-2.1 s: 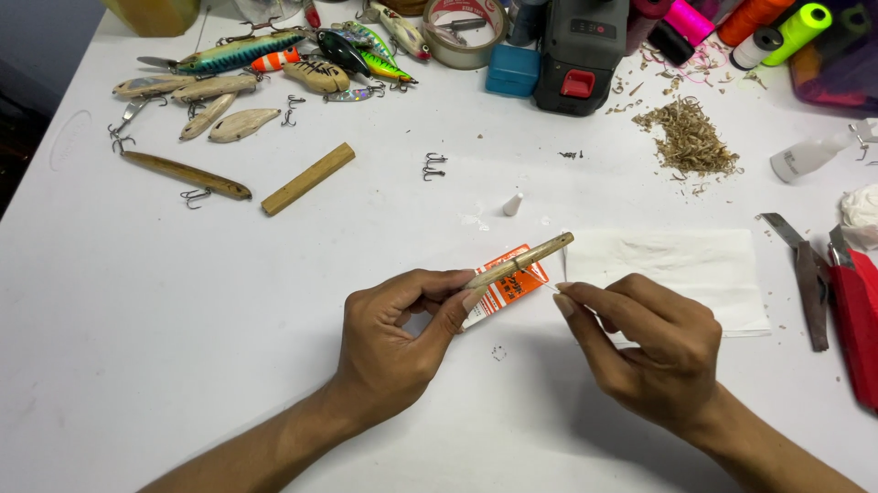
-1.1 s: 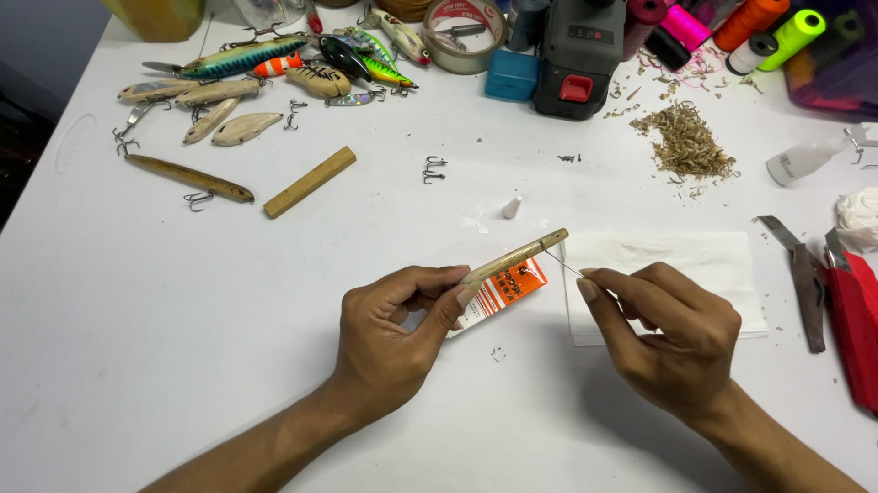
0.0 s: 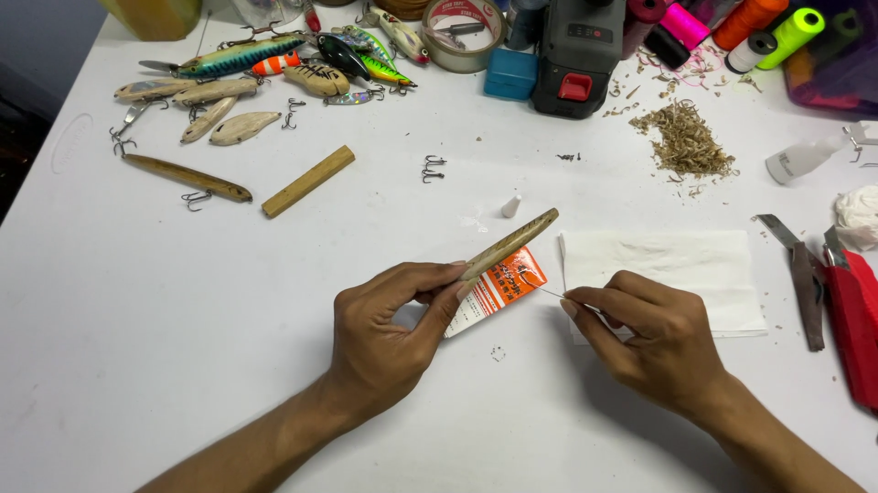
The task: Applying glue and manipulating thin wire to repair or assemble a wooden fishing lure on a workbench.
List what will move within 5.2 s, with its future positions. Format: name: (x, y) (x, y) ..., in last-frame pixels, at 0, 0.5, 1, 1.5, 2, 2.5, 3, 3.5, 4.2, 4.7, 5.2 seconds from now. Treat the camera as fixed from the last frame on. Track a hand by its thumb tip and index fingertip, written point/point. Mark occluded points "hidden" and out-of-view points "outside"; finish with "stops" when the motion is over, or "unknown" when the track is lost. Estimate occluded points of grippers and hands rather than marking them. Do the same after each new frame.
carved wooden lure with dark stripes: (508, 246) (511, 249) (520, 264) (520, 263) (519, 260) (507, 248) (513, 250) (521, 260) stops
thin bent wire: (546, 290) (550, 289) (527, 292) (538, 285) (559, 270) (551, 289) (544, 290) (544, 293) (533, 291) (546, 283) (559, 269)
left hand: (462, 288)/(461, 268) (465, 291)/(463, 277) (471, 299)/(472, 286) (469, 299)/(473, 286) (470, 299)/(470, 288) (461, 290)/(464, 283) (463, 293)/(470, 285) (470, 302)/(478, 294) (469, 302)/(480, 294) (469, 300)/(477, 292) (466, 299)/(474, 291)
right hand: (572, 304)/(570, 301) (578, 302)/(577, 299) (554, 303)/(554, 301) (563, 297)/(565, 296) (584, 284)/(588, 284) (579, 305)/(577, 299) (570, 304)/(566, 298) (573, 308)/(574, 303) (563, 304)/(562, 298) (572, 296)/(574, 291) (585, 284)/(588, 280)

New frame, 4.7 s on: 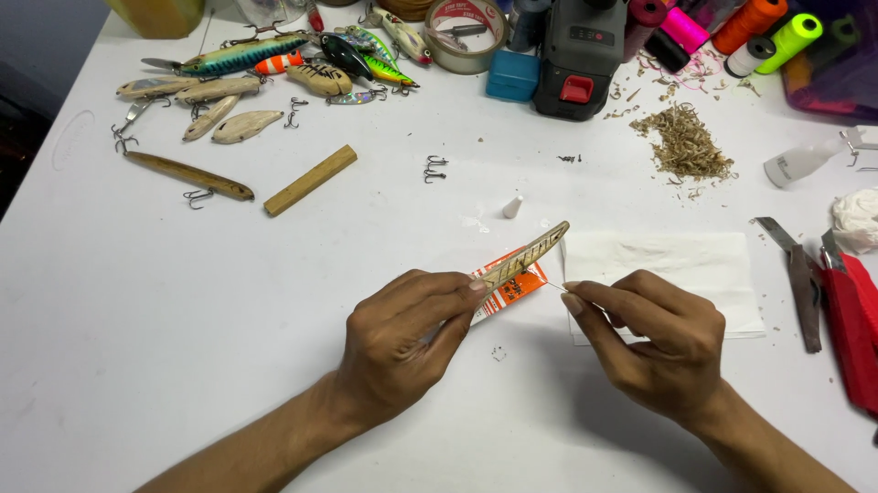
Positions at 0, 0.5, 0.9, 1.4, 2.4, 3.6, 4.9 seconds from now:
carved wooden lure with dark stripes: (521, 259) (519, 256) (514, 247) (518, 249) (523, 262) (525, 260) (487, 228)
thin bent wire: (547, 282) (560, 269) (554, 288) (544, 289) (554, 272) (531, 293) (635, 249)
left hand: (471, 299)/(480, 290) (468, 298)/(476, 290) (462, 288)/(471, 282) (464, 291)/(474, 284) (470, 300)/(481, 293) (472, 300)/(487, 296) (430, 238)/(436, 233)
right hand: (573, 296)/(575, 291) (585, 284)/(589, 280) (584, 302)/(579, 298) (567, 302)/(566, 296) (579, 284)/(582, 283) (558, 305)/(557, 299) (625, 292)/(634, 263)

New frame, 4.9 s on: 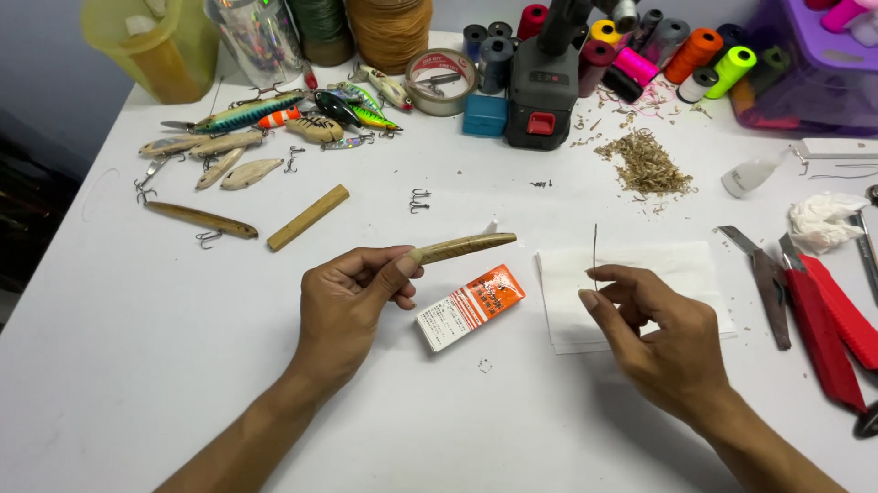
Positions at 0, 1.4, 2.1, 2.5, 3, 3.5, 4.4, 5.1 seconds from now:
carved wooden lure with dark stripes: (461, 248) (489, 320) (504, 296) (559, 262) (585, 259) (589, 249) (601, 235) (588, 240)
thin bent wire: (595, 260) (642, 241) (644, 242) (639, 259) (649, 254) (657, 249) (672, 237) (669, 254)
left hand: (410, 259)/(417, 255) (449, 290)/(454, 295) (478, 253)/(476, 266) (539, 208)/(536, 218) (568, 207)/(562, 218) (573, 196)/(560, 219) (578, 198)/(560, 221) (628, 293)/(623, 287)
right hand: (590, 300)/(596, 273) (628, 281)/(620, 269) (625, 288)/(619, 273) (617, 328)/(611, 264) (618, 317)/(620, 260) (628, 303)/(631, 253) (641, 292)/(646, 245) (622, 315)/(638, 256)

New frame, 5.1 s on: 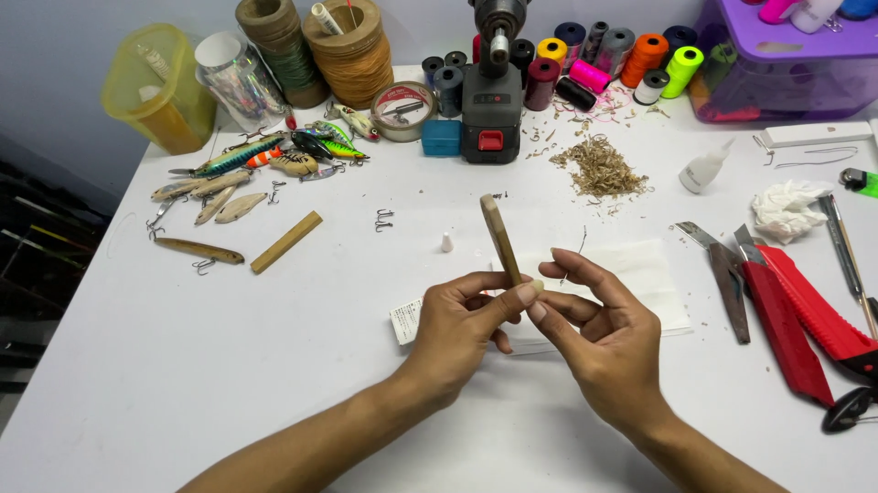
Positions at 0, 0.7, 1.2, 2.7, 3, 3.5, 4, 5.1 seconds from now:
carved wooden lure with dark stripes: (502, 245) (434, 257) (429, 271) (431, 281) (432, 281) (432, 281) (442, 292) (435, 284)
thin bent wire: (578, 252) (560, 243) (534, 263) (491, 306) (491, 305) (490, 305) (482, 296) (500, 285)
left hand: (534, 291)/(539, 286) (402, 281)/(400, 265) (388, 293)/(390, 269) (396, 303)/(398, 291) (398, 303)/(401, 292) (398, 304)/(401, 292) (406, 314)/(409, 306) (399, 307)/(402, 298)
right hand: (536, 312)/(554, 257) (555, 280)/(553, 272) (541, 291)/(539, 291) (513, 314)/(511, 308) (512, 315)/(509, 305) (511, 315)/(508, 305) (505, 308)/(501, 294) (523, 298)/(523, 289)

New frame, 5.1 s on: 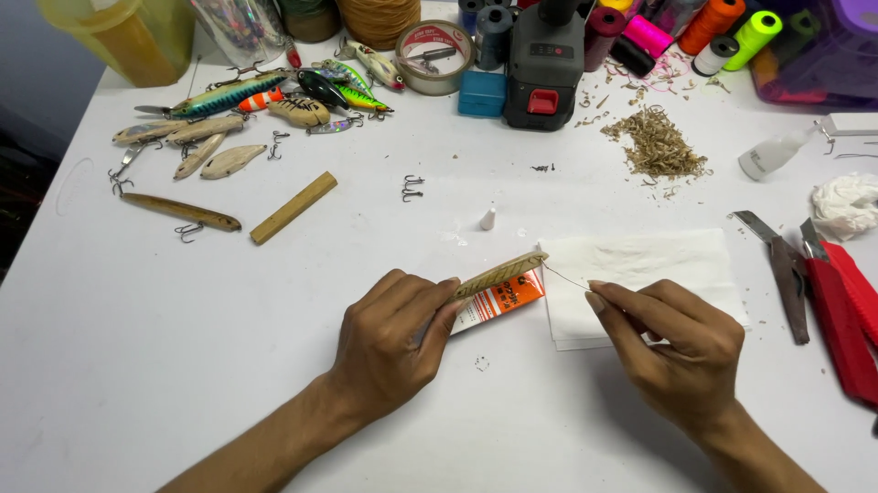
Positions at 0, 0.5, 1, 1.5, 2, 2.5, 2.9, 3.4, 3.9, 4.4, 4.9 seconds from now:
thin bent wire: (568, 278) (545, 299) (555, 299) (544, 295) (545, 292) (566, 278) (559, 300) (549, 298) (565, 281) (568, 275) (564, 281)
right hand: (596, 295)/(599, 284) (576, 315)/(569, 301) (581, 311)/(581, 297) (571, 308)/(570, 297) (570, 305)/(570, 297) (593, 292)/(596, 281) (585, 312)/(584, 300) (579, 311)/(572, 297) (593, 296)/(597, 284) (596, 288)/(599, 278) (592, 292)/(593, 283)

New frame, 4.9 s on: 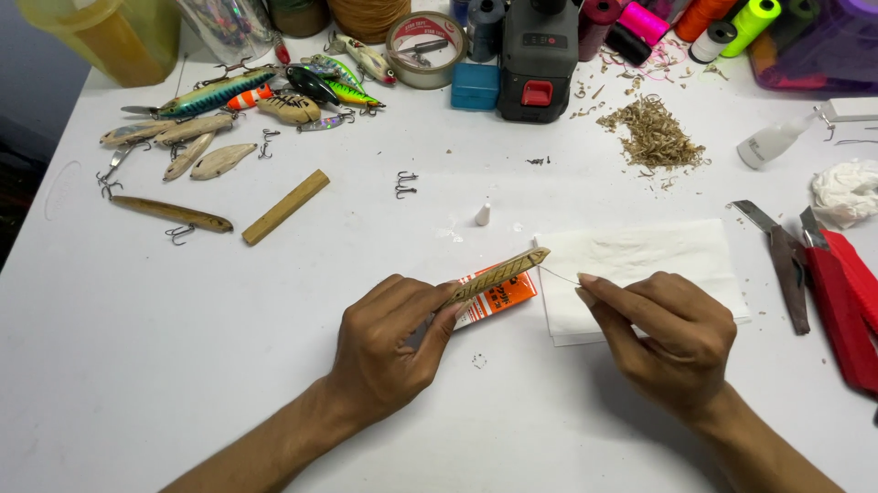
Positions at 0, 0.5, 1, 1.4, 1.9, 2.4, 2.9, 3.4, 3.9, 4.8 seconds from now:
carved wooden lure with dark stripes: (498, 275) (483, 258) (487, 264) (489, 267) stops
thin bent wire: (560, 277) (553, 294) (555, 289) (549, 292) (568, 269) (555, 280) (567, 268) (570, 278) (555, 291) (575, 268)
left hand: (454, 304)/(457, 291) (442, 289)/(440, 273) (445, 294)/(446, 278) (448, 294)/(448, 282) (455, 302)/(457, 290) (454, 304)/(458, 288) (454, 304)/(458, 288) (447, 297)/(449, 278) (444, 294)/(445, 274) (452, 300)/(451, 280)
right hand: (588, 287)/(589, 278) (580, 303)/(577, 292) (585, 299)/(580, 287) (581, 303)/(572, 289) (598, 283)/(599, 271) (582, 292)/(583, 278) (597, 282)/(598, 273) (600, 287)/(598, 279) (584, 303)/(579, 292) (604, 285)/(609, 274)

